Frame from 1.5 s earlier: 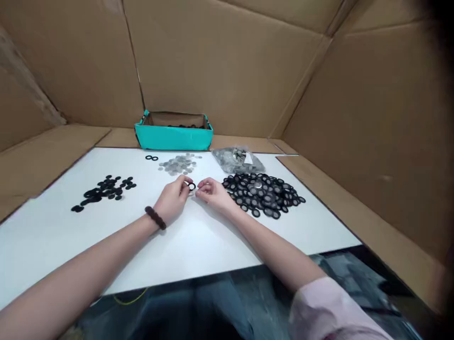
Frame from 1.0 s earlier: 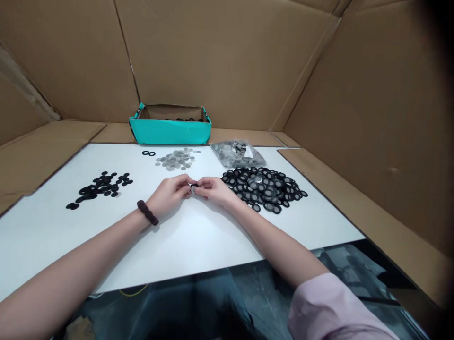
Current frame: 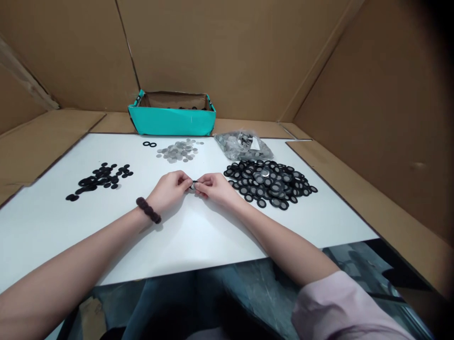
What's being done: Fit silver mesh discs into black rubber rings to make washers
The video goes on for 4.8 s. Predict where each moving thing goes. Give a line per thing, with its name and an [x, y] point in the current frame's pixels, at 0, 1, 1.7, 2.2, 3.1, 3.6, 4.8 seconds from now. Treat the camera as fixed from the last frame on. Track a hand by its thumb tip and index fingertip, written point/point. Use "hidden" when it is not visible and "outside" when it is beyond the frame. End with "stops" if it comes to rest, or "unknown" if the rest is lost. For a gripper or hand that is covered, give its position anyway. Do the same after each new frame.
left hand: [193, 180]/[191, 187] [195, 180]/[198, 179] [198, 181]/[194, 184] [196, 177]/[199, 174] [195, 180]/[194, 182] [197, 180]/[202, 178] [196, 181]/[195, 181]

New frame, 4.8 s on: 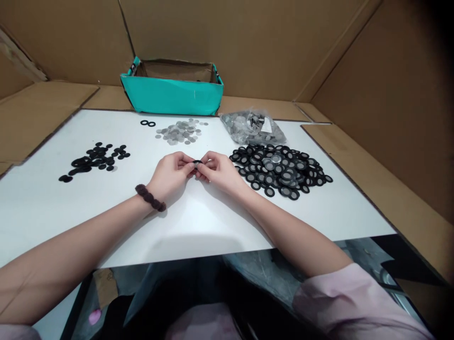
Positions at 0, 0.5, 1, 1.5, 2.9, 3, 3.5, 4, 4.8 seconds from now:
black rubber ring: [144, 123] [144, 123] [144, 123] [144, 123] [211, 195] [211, 199] hidden hidden [208, 184]
left hand: [197, 165]/[196, 166] [198, 158]/[197, 152] [195, 159]/[194, 166] [201, 169]/[198, 175] [208, 194]/[215, 198] [212, 197]/[217, 202] [218, 217]/[218, 211] [218, 215]/[219, 217] [207, 182]/[209, 188]
right hand: [197, 167]/[201, 169] [199, 159]/[200, 154] [199, 160]/[190, 157] [199, 166]/[189, 168] [222, 139]/[220, 138] [212, 139]/[210, 135] [195, 137]/[189, 133] [186, 131]/[182, 132] [189, 115]/[185, 117]

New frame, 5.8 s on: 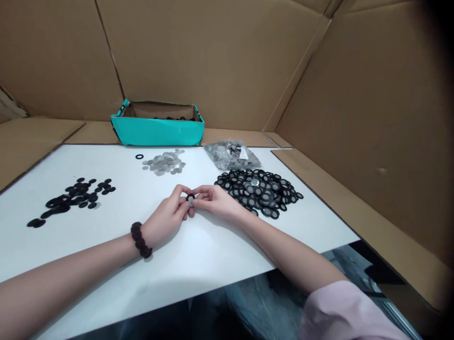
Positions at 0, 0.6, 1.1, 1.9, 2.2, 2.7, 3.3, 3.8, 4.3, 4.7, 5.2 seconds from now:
left hand: [190, 202]/[193, 197] [191, 202]/[193, 199] [193, 197]/[187, 204] [190, 195]/[186, 201] [191, 195]/[187, 202] [190, 195]/[185, 202] [190, 196]/[190, 199] [193, 201]/[196, 195] [195, 199]/[190, 205] [193, 196]/[193, 195] [193, 196]/[195, 197]
right hand: [190, 202]/[188, 199] [190, 201]/[194, 205] [192, 203]/[194, 206] [191, 200]/[195, 203] [193, 196]/[195, 198] [192, 197]/[195, 200] [186, 203]/[191, 203] [191, 203]/[194, 207] [196, 202]/[197, 205] [192, 199]/[193, 200] [191, 202]/[195, 204]

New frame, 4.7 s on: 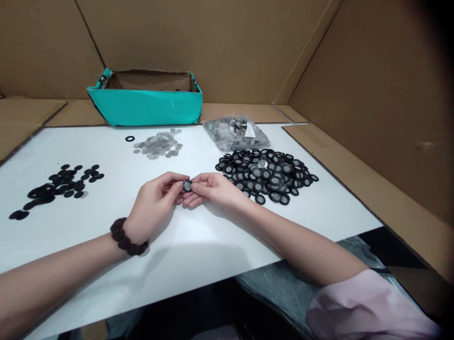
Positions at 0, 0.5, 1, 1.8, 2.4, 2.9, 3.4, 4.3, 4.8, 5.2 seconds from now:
left hand: [187, 183]/[189, 182] [188, 184]/[191, 184] [188, 186]/[186, 190] [190, 185]/[192, 185] [191, 184]/[189, 185] [195, 188]/[192, 190] [193, 185]/[190, 186] [186, 183]/[184, 189] stops
right hand: [189, 186]/[189, 187] [187, 190]/[192, 192] [191, 188]/[195, 192] [187, 189]/[190, 193] [186, 187]/[191, 191] [189, 191]/[193, 195] [190, 188]/[192, 192] [191, 185]/[189, 186] [192, 184]/[181, 184] [189, 188]/[175, 183]

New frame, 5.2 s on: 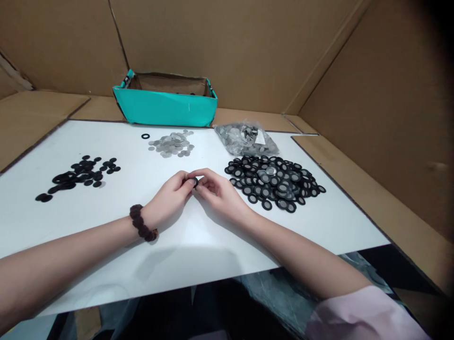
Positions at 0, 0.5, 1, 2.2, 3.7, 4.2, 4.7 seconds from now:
black rubber ring: [145, 136] [145, 136] [145, 136] [142, 136] [207, 223] [194, 194] [203, 192]
silver mesh disc: hidden hidden hidden hidden hidden [203, 175] [203, 196]
left hand: [197, 179]/[197, 186] [198, 180]/[193, 188] [202, 187]/[198, 192] [147, 129]/[139, 141] [203, 227]/[218, 221] [195, 199]/[201, 194] [202, 195]/[202, 202]
right hand: [201, 187]/[188, 180] [201, 184]/[193, 178] [203, 187]/[191, 186] [244, 158]/[240, 158] [178, 129]/[178, 132] [203, 175]/[202, 174] [203, 200]/[197, 191]

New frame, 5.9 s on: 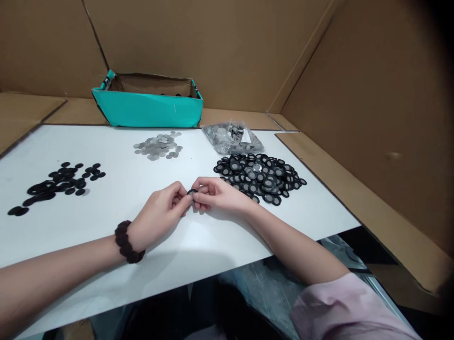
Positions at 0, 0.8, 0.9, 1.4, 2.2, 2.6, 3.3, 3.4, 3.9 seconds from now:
left hand: [193, 196]/[186, 205] [191, 191]/[188, 197] [190, 189]/[186, 195] [187, 190]/[195, 187] [191, 191]/[188, 196] [189, 188]/[192, 189] [191, 193]/[190, 198] [190, 192]/[188, 197] [190, 190]/[189, 192]

